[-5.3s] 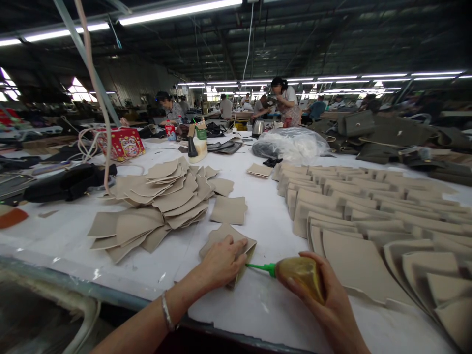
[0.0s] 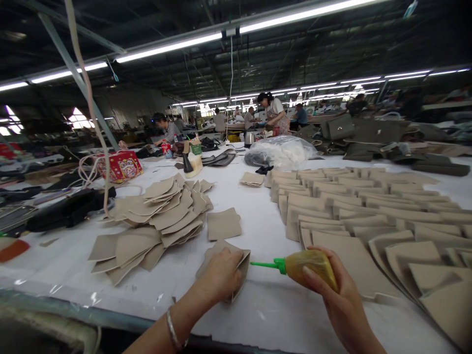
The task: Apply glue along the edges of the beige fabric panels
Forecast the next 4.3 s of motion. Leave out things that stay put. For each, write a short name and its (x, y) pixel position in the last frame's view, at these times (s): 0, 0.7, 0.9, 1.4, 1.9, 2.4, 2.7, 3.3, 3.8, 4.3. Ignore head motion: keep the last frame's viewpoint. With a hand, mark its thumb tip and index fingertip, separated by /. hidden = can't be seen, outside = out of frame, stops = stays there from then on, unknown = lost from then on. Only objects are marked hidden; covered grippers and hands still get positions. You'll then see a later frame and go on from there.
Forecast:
glue squeeze bottle with green nozzle: (308, 269) (289, 263) (289, 260) (292, 259) (292, 270) (289, 278) (287, 290) (291, 284) (293, 269) (293, 269)
right hand: (306, 265)/(310, 250) (277, 260)/(287, 243) (279, 259)/(289, 243) (282, 261)/(291, 244) (285, 266)/(292, 250) (283, 279)/(289, 260) (283, 290)/(287, 268) (285, 287)/(291, 266) (288, 270)/(296, 254) (288, 266)/(296, 250)

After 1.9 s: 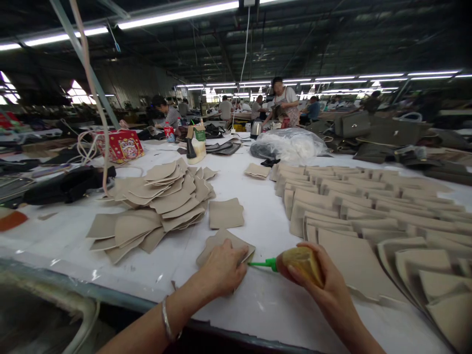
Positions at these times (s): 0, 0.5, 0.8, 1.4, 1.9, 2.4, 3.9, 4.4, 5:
glue squeeze bottle with green nozzle: (299, 265) (296, 274) (293, 286) (296, 279) (300, 265) (300, 265) hidden hidden (329, 264)
beige fabric panel: (226, 255) (226, 257) (227, 257) (226, 257) (226, 255) (226, 254) hidden (261, 169) (261, 169)
beige fabric panel: (226, 213) (226, 213) (226, 213) (226, 213) (226, 213) (226, 213) (226, 213) (221, 211) (246, 269)
right hand: (292, 262)/(299, 245) (290, 274)/(296, 255) (289, 286)/(293, 263) (291, 283)/(297, 261) (294, 266)/(303, 250) (296, 261)/(304, 246) unknown

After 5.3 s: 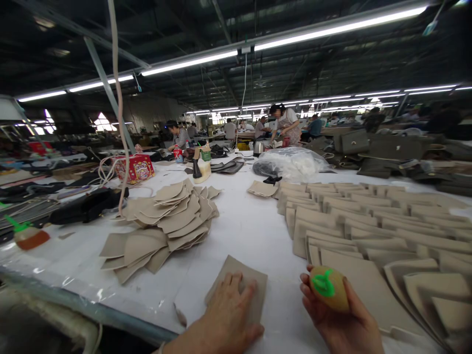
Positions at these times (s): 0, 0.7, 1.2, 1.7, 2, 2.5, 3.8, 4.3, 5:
glue squeeze bottle with green nozzle: (329, 288) (318, 288) (316, 287) (290, 271) (285, 268) (285, 271) (279, 298) (287, 284) (291, 279)
beige fabric panel: (237, 292) (226, 276) (224, 268) (223, 266) (223, 265) (223, 265) (223, 272) stops
left hand: (252, 327)/(253, 281) (242, 297)/(240, 281) (239, 284)/(242, 277) (233, 273)/(250, 266) (233, 275)/(249, 266) (236, 276)/(246, 271) (237, 277)/(246, 266) stops
right hand: (339, 278)/(316, 267) (326, 280)/(315, 269) (320, 281)/(311, 272) (281, 271)/(291, 251) (276, 270)/(285, 250) (274, 266)/(286, 254) (276, 290)/(282, 273) (281, 284)/(289, 268) (284, 281)/(291, 264)

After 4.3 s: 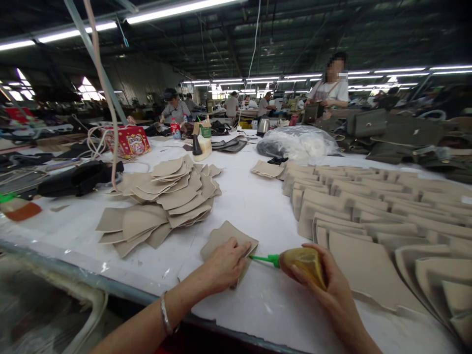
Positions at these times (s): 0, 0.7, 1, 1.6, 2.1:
glue squeeze bottle with green nozzle: (301, 266) (304, 261) (304, 264) (304, 258) (296, 278)
right hand: (295, 267)/(302, 251) (297, 264)/(303, 246) (298, 267)/(304, 248) (296, 257)/(306, 240) (291, 274)/(298, 258)

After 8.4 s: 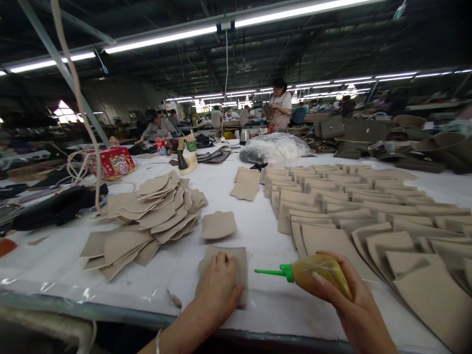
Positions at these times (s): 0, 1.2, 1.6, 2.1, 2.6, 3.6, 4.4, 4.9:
glue squeeze bottle with green nozzle: (319, 276) (297, 263) (279, 257) (281, 259) (285, 253) (284, 267) (278, 291) (282, 280)
beige fabric panel: (224, 274) (218, 266) (216, 264) (217, 263) (217, 263) (216, 264) stops
left hand: (239, 285)/(237, 266) (233, 263)/(240, 262) (233, 265)/(240, 263) (235, 268)/(241, 260) (234, 269)/(242, 257) (232, 269)/(239, 258) stops
right hand: (317, 270)/(320, 255) (290, 259)/(299, 242) (270, 256)/(280, 238) (273, 253)/(282, 239) (277, 254)/(286, 240) (278, 269)/(285, 252) (276, 285)/(281, 265) (274, 283)/(281, 263)

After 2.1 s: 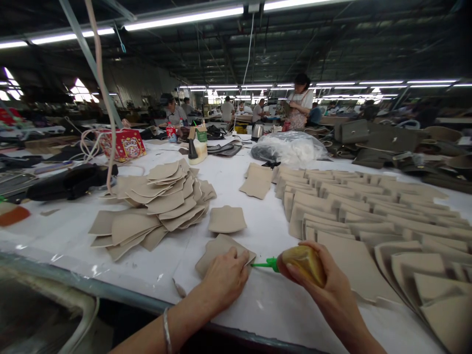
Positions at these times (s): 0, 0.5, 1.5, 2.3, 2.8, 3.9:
glue squeeze bottle with green nozzle: (299, 265) (303, 260) (301, 275) (293, 300) (298, 289) (299, 278)
right hand: (291, 259)/(300, 244) (295, 260)/(304, 246) (295, 276)/(302, 258) (293, 294)/(297, 272) (290, 291)/(297, 270) (293, 276)/(300, 259)

